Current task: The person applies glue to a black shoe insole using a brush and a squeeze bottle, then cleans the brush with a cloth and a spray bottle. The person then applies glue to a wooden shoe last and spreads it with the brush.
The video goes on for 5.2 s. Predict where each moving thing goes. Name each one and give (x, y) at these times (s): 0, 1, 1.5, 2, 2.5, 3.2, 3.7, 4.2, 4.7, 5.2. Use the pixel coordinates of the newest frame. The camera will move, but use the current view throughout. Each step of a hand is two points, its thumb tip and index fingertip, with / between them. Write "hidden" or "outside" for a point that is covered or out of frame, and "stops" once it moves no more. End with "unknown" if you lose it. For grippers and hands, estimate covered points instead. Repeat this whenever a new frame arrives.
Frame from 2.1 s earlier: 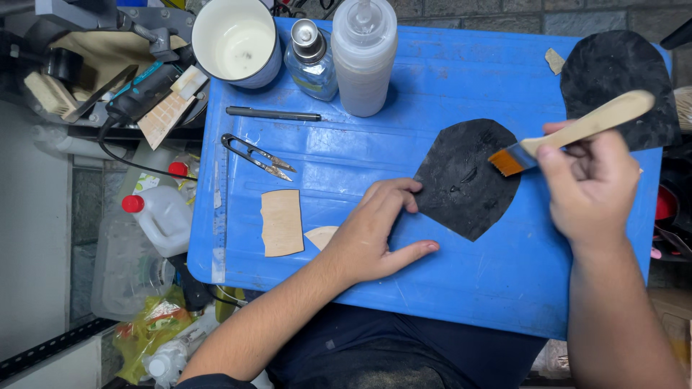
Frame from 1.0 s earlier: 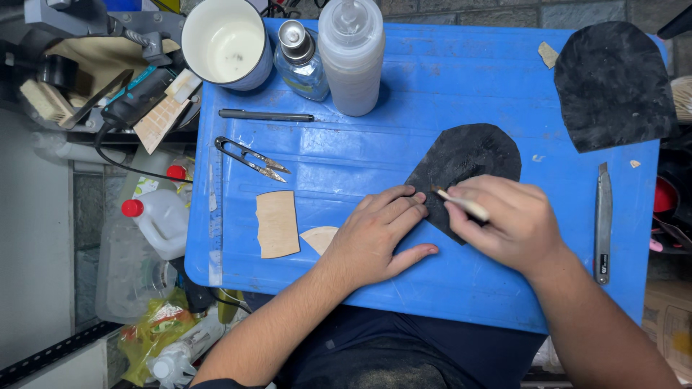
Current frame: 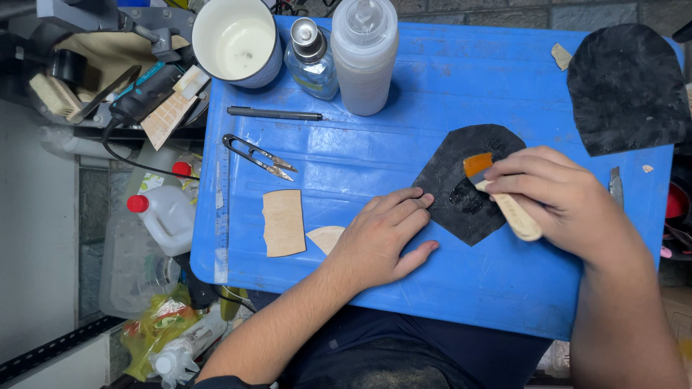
wooden brush with orange bristles: (502, 197) (485, 165) (553, 131) (537, 158) (542, 150) (539, 150) (569, 124) (514, 166) (586, 143) outside
black insole piece: (469, 183) (469, 183) (469, 183) (469, 183) (469, 183) (469, 183) (469, 183) (469, 183) (465, 169) (472, 176)
left hand: (434, 248)/(424, 222) (436, 250)/(424, 217) (436, 249)/(424, 217) (437, 249)/(423, 219) (431, 242)/(421, 221) (434, 245)/(420, 225) (435, 246)/(421, 221) (436, 242)/(423, 217) (441, 240)/(426, 217) (465, 246)/(460, 139)
right hand: (505, 202)/(497, 185) (481, 177)/(483, 165) (517, 137)/(528, 130) (511, 157)/(530, 166) (522, 153)/(544, 130) (518, 144)/(540, 135) (536, 126)/(563, 114) (506, 165)/(519, 154) (552, 141)/(571, 136) outside

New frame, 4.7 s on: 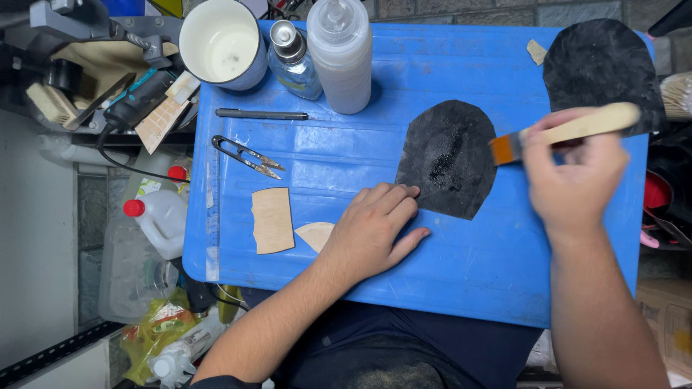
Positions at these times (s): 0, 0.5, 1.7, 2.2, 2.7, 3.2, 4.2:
wooden brush with orange bristles: (562, 133) (665, 154) (584, 153) (571, 154) (562, 153) (554, 170) (537, 156)
black insole piece: (447, 160) (452, 166) (475, 70) stops
translucent squeeze bottle: (341, 58) (341, 58) (341, 58) (341, 58) (341, 58) (341, 58) (148, 114)
left hand: (427, 232)/(412, 209) (451, 237)/(441, 132) (359, 100)/(305, 68) (365, 114)/(295, 42) (329, 111)/(303, 84) (390, 80)/outside (167, 114)/(32, 94)
right hand: (530, 133)/(547, 127) outside/(675, 134) (614, 148)/(572, 144) (590, 141)/(568, 142) (596, 153)/(559, 148) (574, 158)/(543, 160) (572, 136)/(544, 139)

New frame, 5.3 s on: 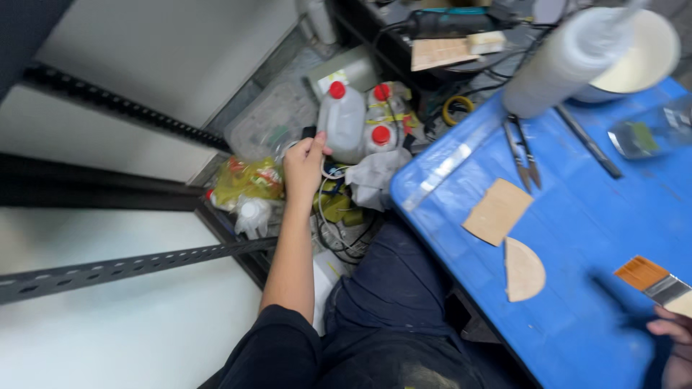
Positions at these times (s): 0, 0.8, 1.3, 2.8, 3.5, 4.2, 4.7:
wooden brush with orange bristles: (681, 299) (582, 213) (491, 113) (619, 74) (623, 85) (623, 80) (627, 81)
white cloth: (375, 178) (288, 180) (352, 182) (440, 174) (440, 175) (445, 172) (447, 173)
left hand: (322, 135)/(326, 152) (328, 214)/(326, 207) (407, 116)/(412, 94) (520, 138)/(525, 70) (520, 135)/(521, 68) (523, 127)/(510, 103) (523, 124)/(512, 105)
right hand: outside/(676, 297) (593, 224)/(599, 223) (494, 115)/(498, 103) (561, 89)/(584, 69) (562, 88)/(583, 77) stops

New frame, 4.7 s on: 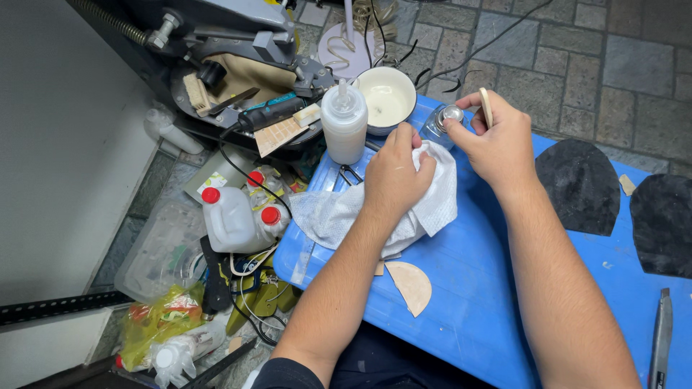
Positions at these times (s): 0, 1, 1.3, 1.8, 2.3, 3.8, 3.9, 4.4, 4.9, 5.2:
wooden brush with orange bristles: (487, 110) (486, 112) (486, 112) (485, 110) (509, 105) (525, 109) (526, 109) (530, 110) (524, 114) (515, 124)
right hand: (446, 123)/(457, 112) (446, 123)/(461, 111) (446, 123)/(462, 110) (447, 122)/(462, 111) (485, 113)/(479, 98) (549, 91)/(521, 102) (552, 91)/(524, 103) (554, 91)/(525, 104) (528, 112)/(531, 108) (511, 125)/(524, 125)

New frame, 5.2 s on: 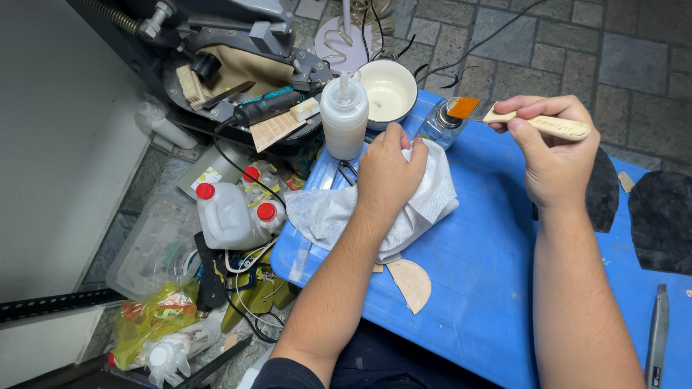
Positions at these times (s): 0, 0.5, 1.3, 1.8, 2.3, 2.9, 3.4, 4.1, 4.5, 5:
wooden brush with orange bristles: (516, 118) (516, 115) (510, 119) (505, 122) (522, 110) (552, 122) (528, 210) (544, 219) (539, 219) (545, 218)
white cloth: (375, 206) (375, 206) (374, 206) (375, 205) (380, 205) (394, 204) (389, 210) (404, 219) stops
left hand: (420, 142)/(404, 147) (421, 141)/(404, 147) (421, 142)/(404, 148) (420, 142)/(404, 147) (420, 127)/(403, 135) (425, 125)/(413, 129) (471, 163)/(456, 158) (500, 202)/(496, 188) (501, 203)/(486, 197) (498, 191)/(492, 189)
right hand: (511, 119)/(524, 118) (512, 117)/(523, 117) (502, 121)/(513, 121) (502, 123)/(512, 122) (526, 105)/(528, 106) (589, 114)/(560, 115) (539, 205)/(538, 202) (554, 216)/(550, 211) (550, 215)/(544, 211) (552, 218)/(550, 213)

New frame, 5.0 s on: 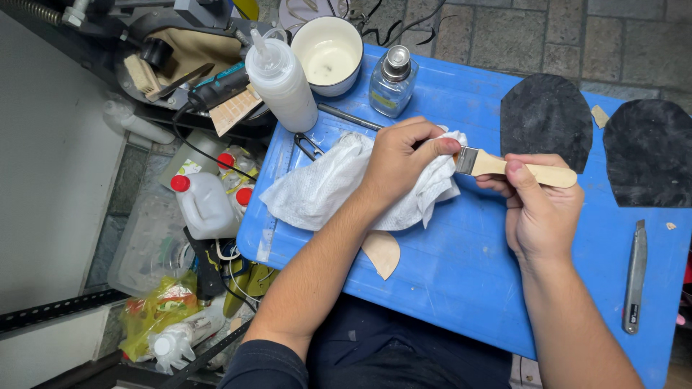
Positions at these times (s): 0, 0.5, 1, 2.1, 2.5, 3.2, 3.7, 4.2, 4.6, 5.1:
wooden brush with orange bristles: (508, 168) (525, 163) (517, 164) (457, 48) (455, 45) (472, 39) (440, 64) stops
white cloth: (362, 184) (378, 188) (386, 199) (371, 193) stops
left hand: (455, 146)/(451, 144) (458, 138)/(457, 129) (474, 152)/(464, 156) (474, 165)/(443, 157) (476, 168)/(445, 161) stops
right hand: (515, 166)/(513, 162) (545, 163)/(542, 157) (541, 164)/(531, 159) (457, 38)/(462, 40) (455, 32)/(459, 38) (471, 26)/(477, 24) (439, 75)/(441, 62) (440, 71)/(442, 60) (440, 72)/(444, 61) (433, 73)/(439, 63)

